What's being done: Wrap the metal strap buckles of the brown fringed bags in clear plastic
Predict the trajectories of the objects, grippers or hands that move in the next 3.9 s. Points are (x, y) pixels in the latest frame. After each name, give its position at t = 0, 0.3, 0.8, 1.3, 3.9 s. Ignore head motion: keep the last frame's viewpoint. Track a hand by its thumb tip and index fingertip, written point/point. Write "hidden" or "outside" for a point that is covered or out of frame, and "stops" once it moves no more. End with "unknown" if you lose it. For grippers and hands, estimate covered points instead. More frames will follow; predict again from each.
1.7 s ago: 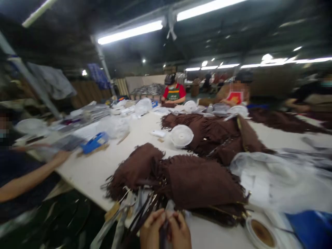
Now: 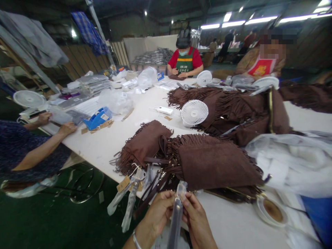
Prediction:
brown fringed bag with wrist strap: (214, 164) (214, 163) (214, 166) (216, 166) (173, 138)
left hand: (179, 196)/(179, 200) (179, 198)/(179, 204) (181, 198)/(179, 201) (185, 195)/(188, 200) (198, 172)/(194, 169)
right hand: (183, 196)/(180, 196) (182, 197)/(180, 196) (186, 206)/(182, 205) (224, 201)/(216, 196) outside

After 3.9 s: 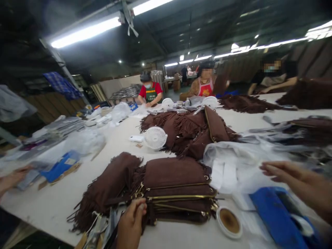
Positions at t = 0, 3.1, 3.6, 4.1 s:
brown fringed bag with wrist strap: (174, 173) (157, 188) stops
blue tape dispenser: (283, 218) (285, 232) (283, 230) (286, 233)
right hand: (268, 166)/(260, 167) (303, 240)/outside (296, 248)/(308, 230) (284, 233)/(302, 223)

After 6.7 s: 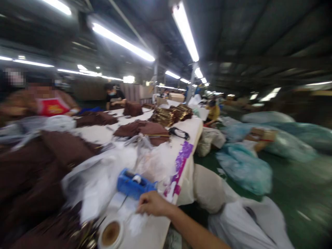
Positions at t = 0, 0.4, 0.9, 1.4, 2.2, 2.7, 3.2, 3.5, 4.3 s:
brown fringed bag with wrist strap: (44, 234) (44, 234) (44, 234) (44, 234) outside hidden outside outside outside
small clear plastic piece: (137, 222) outside outside outside hidden hidden hidden hidden hidden
left hand: (124, 228)/(124, 214) outside outside unknown
right hand: (136, 217)/(143, 216) outside outside outside unknown

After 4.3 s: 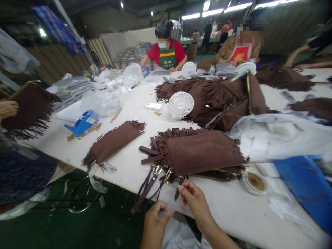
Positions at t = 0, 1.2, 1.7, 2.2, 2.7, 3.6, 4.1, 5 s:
small clear plastic piece: (167, 213) (181, 196) (182, 189) (182, 185) (182, 182) (181, 184) (182, 182) (184, 189)
left hand: (170, 211)/(168, 212) (180, 188)/(181, 190) (180, 183)/(182, 182) (181, 179)/(181, 178) (181, 179)/(181, 182) (179, 179)/(179, 180) (179, 179)/(178, 182) (183, 180)/(184, 181)
right hand: (179, 185)/(182, 191) (186, 189)/(185, 189) (186, 183)/(186, 187) (186, 181)/(185, 181) (186, 186)/(183, 183) (183, 181)/(182, 181) (183, 180)/(182, 180) (186, 183)/(184, 183)

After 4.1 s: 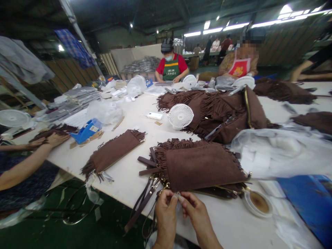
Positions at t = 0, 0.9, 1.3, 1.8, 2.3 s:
small clear plastic piece: (179, 199) (180, 207) (180, 207) (184, 206) (183, 207)
left hand: (175, 195)/(175, 198) (180, 197)/(181, 198) (181, 195)/(183, 198) (183, 198)/(185, 192) (183, 196)/(183, 188)
right hand: (180, 197)/(179, 196) (183, 200)/(181, 199) (185, 202)/(184, 200) (185, 206)/(183, 201) (188, 202)/(185, 200)

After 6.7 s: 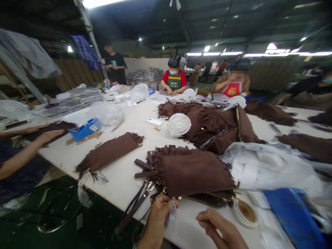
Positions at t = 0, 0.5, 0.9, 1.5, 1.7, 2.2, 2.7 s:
brown fringed bag with wrist strap: (195, 173) (190, 173) stops
small clear plastic piece: (173, 211) (171, 208) (170, 207) (171, 205) stops

